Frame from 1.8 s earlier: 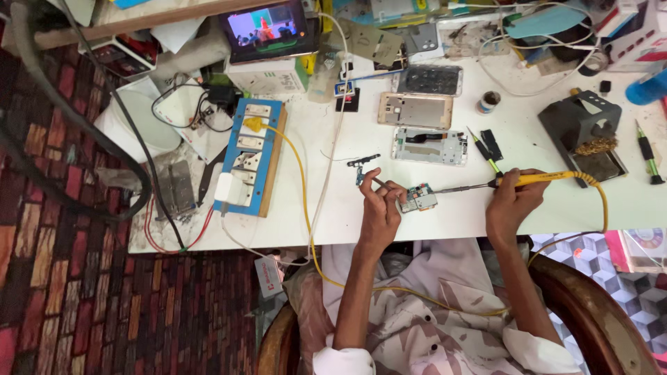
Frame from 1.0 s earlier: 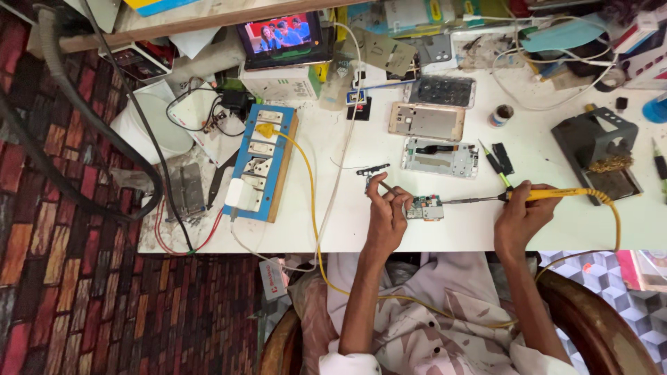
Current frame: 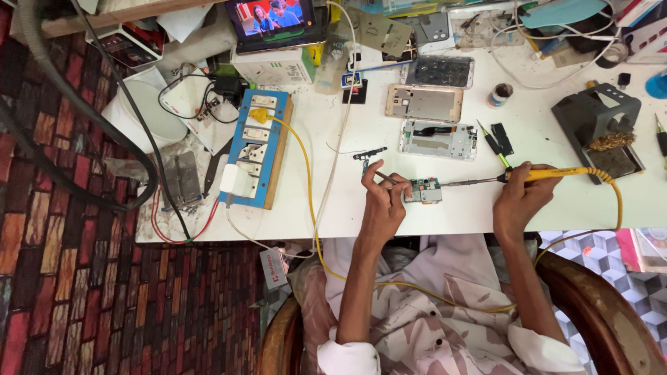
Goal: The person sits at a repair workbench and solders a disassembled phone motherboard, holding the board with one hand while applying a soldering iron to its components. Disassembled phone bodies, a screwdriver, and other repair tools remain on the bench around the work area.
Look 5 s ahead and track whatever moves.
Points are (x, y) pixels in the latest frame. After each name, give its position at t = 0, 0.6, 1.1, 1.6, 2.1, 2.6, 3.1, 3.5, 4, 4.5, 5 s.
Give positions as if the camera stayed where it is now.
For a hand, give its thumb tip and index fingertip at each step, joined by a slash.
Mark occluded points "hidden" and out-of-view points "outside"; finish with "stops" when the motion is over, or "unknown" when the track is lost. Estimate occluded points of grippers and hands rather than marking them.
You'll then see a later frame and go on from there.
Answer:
left hand: (400, 183)/(382, 161) (397, 181)/(382, 152) (398, 182)/(382, 163) (400, 181)/(387, 162) (396, 180)/(383, 159) (401, 180)/(387, 152) (395, 171)/(384, 147) (397, 172)/(387, 150) (393, 173)/(385, 147) (396, 170)/(388, 148) (400, 171)/(392, 146)

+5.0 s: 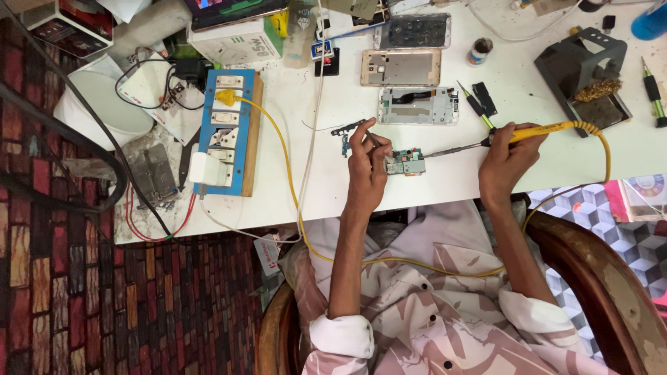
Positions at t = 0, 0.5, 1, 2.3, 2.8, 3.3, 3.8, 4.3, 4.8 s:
left hand: (382, 145)/(371, 119) (383, 148)/(375, 125) (390, 157)/(384, 133) (391, 153)/(386, 135) (390, 150)/(384, 134) (391, 155)/(384, 140) (381, 158)/(371, 139) (385, 157)/(364, 132) (383, 157)/(369, 135)

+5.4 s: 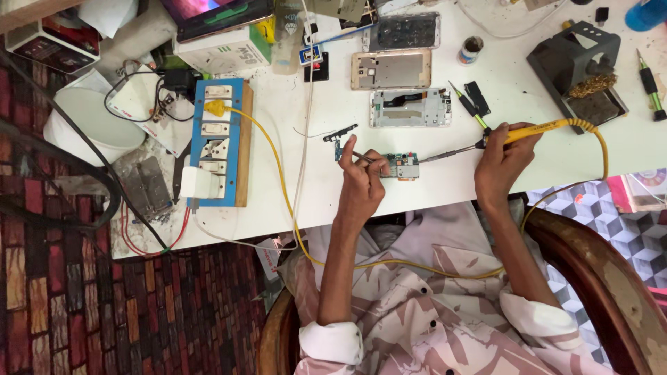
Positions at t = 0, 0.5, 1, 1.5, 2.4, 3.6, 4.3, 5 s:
metal tweezers: (368, 159) (362, 162) (367, 164) (363, 167) (366, 165) (354, 174) (362, 148) (352, 162)
left hand: (376, 163)/(356, 137) (371, 164)/(342, 139) (373, 168)/(354, 142) (374, 170)/(350, 147) (379, 168)/(351, 144) (351, 164)/(326, 138) (371, 143)/(355, 121) (352, 159)/(336, 141)

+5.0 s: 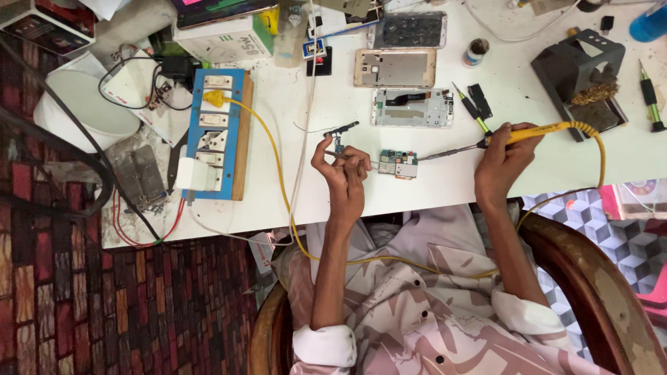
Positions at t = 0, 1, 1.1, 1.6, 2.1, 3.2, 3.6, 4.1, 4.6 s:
metal tweezers: (351, 159) (362, 156) (360, 154) (362, 148) (364, 155) stops
left hand: (351, 157)/(336, 138) (365, 154)/(353, 136) (364, 152)/(351, 132) (367, 147)/(355, 126) (369, 154)/(363, 137) (368, 156)/(359, 148) stops

